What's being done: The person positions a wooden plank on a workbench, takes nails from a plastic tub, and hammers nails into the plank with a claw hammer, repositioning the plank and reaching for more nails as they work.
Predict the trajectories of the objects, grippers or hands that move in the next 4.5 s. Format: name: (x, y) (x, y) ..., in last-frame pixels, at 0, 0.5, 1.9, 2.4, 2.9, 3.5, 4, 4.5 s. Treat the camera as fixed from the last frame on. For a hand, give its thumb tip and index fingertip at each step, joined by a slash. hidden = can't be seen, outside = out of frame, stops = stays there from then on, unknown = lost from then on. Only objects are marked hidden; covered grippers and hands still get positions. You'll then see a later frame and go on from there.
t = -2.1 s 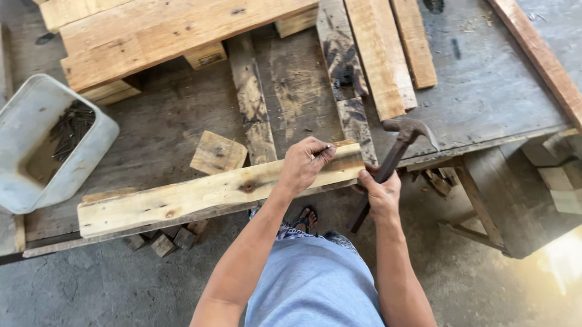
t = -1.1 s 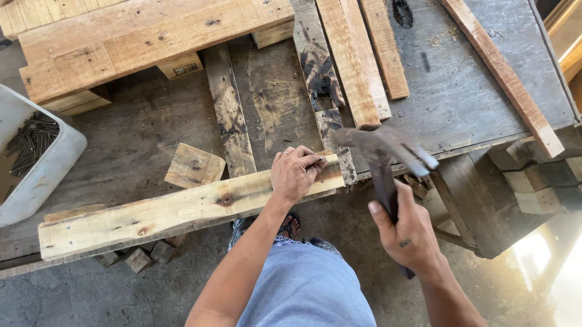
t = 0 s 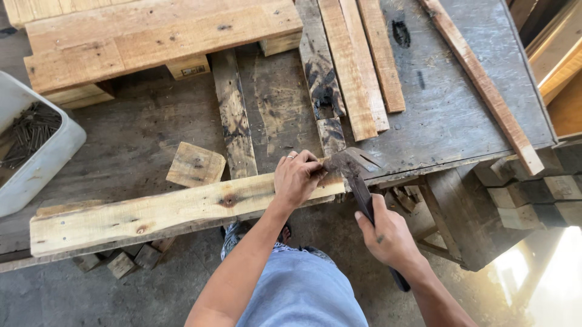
claw hammer: (360, 193) (529, 253) (461, 250) (466, 237) (471, 245) (351, 205) (343, 200) (339, 206)
left hand: (326, 173)/(323, 170) (274, 167)/(274, 164) (278, 166)/(276, 168) (280, 166)/(278, 168) (278, 166)/(278, 168) (275, 161)/(276, 152) (200, 135)/(186, 123) (200, 161)/(185, 155)
right hand: (359, 214)/(370, 203) (452, 246)/(463, 226) (390, 223)/(400, 221) (457, 224)/(467, 225) (504, 245)/(505, 243) (336, 224)/(345, 231) (331, 215)/(339, 221) (326, 218)/(333, 227)

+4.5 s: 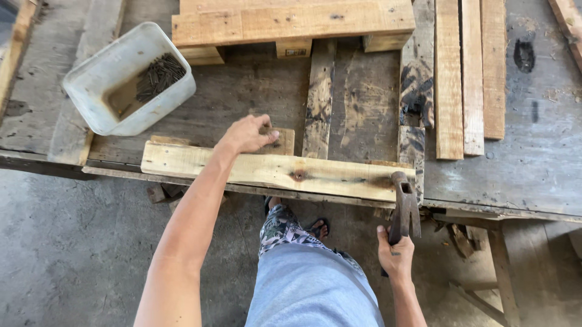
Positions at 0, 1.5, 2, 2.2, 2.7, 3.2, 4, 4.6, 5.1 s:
claw hammer: (398, 219) hidden (323, 275) (312, 292) (311, 281) (312, 293) (303, 299) (303, 289) (298, 285)
square wooden block: (276, 144) (281, 146) (281, 178) (281, 190) (279, 194) (272, 193) stops
left hand: (282, 135)/(269, 126) (265, 185)/(284, 141) (271, 190)/(287, 151) (268, 192)/(284, 152) (274, 204)/(283, 155) (195, 138)/(196, 129) (236, 158)/(242, 151) (228, 212)/(225, 206) (235, 182)/(233, 176)

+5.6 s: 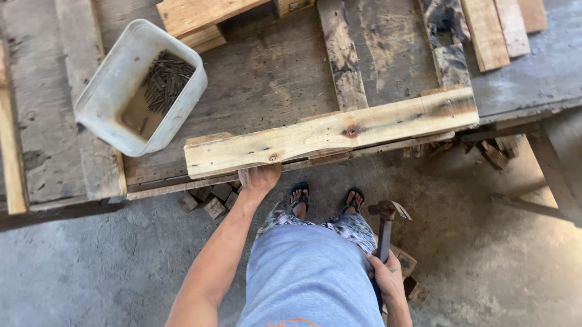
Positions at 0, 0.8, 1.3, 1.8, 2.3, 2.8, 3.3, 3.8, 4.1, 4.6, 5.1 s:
claw hammer: (384, 239) (433, 219) (440, 221) (443, 222) (440, 218) (431, 202) (421, 199) (379, 166) (399, 174) (420, 192) (413, 191)
steel nail: hidden hidden hidden hidden (314, 133) (331, 131) (332, 133) (329, 135) stops
left hand: (277, 156)/(273, 148) (286, 152)/(281, 158) (387, 124)/(373, 124) (394, 156)/(389, 155) (322, 132)/(322, 123) (330, 134)/(330, 126) (333, 135)/(333, 127) (335, 138)/(325, 117) (339, 150)/(327, 113) (323, 166)/(311, 116) (321, 165)/(313, 119)
right hand: (367, 255)/(371, 254) (425, 238)/(427, 237) (438, 240)/(443, 237) (440, 241)/(445, 239) (431, 235)/(436, 235) (418, 224)/(416, 218) (405, 221)/(404, 209) (380, 190)/(389, 172) (391, 198)/(397, 182) (409, 209)/(410, 199) (401, 210)/(402, 198)

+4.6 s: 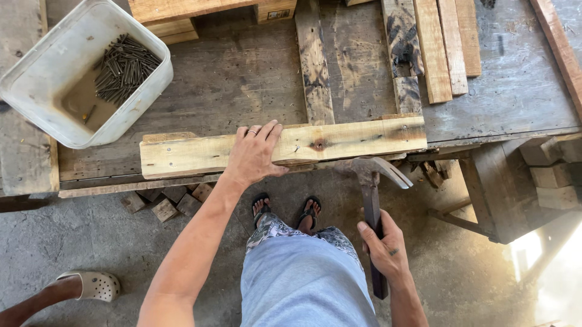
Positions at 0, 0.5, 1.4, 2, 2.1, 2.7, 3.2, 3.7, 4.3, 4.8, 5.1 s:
claw hammer: (371, 208) (365, 207) (330, 203) (315, 205) (315, 209) (310, 211) (322, 218) (334, 191) (329, 187) (340, 202) (350, 232)
right hand: (360, 223)/(362, 213) (354, 223)/(355, 212) (330, 214)/(322, 214) (315, 219)/(310, 221) (312, 219)/(306, 220) (306, 221)/(300, 220) (317, 229)/(312, 228) (325, 196)/(323, 198) (320, 189)/(318, 189) (329, 210)/(328, 209) (335, 244)/(338, 239)

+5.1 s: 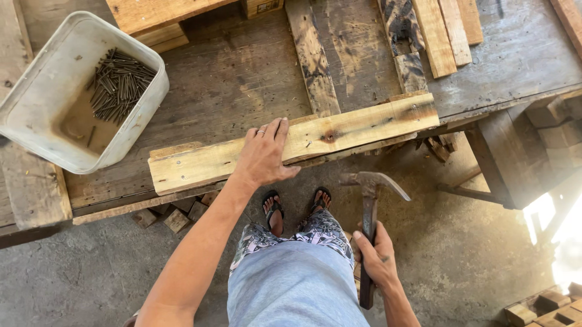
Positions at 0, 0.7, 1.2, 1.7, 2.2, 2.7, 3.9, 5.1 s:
claw hammer: (369, 218) (472, 183) (374, 198) (387, 204) (502, 252) (499, 243) (384, 173) (390, 222)
left hand: (296, 170)/(283, 121) (300, 167)/(289, 122) (301, 163)/(289, 117) (298, 166)/(288, 118) (296, 164)/(289, 119) (297, 165)/(288, 119) (296, 161)/(291, 117) (283, 168)/(280, 120)
right hand: (356, 232)/(358, 227) (423, 223)/(427, 203) (361, 214)/(369, 215) (374, 226)/(379, 224) (425, 210)/(421, 198) (563, 272)/(570, 250) (378, 205)/(387, 203) (379, 237)/(383, 238)

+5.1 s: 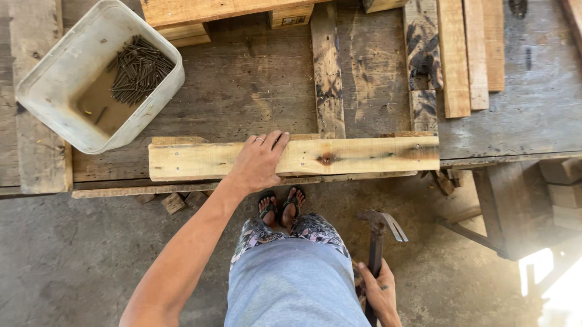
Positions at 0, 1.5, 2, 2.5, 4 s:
claw hammer: (376, 252) (305, 230) (308, 228) (310, 231) (316, 223)
left hand: (279, 181)/(285, 134) (255, 174)/(275, 135) stops
right hand: (361, 264)/(365, 266) (311, 236)/(320, 225) (315, 239)/(323, 227) (321, 235)/(325, 227) (323, 234)/(331, 225)

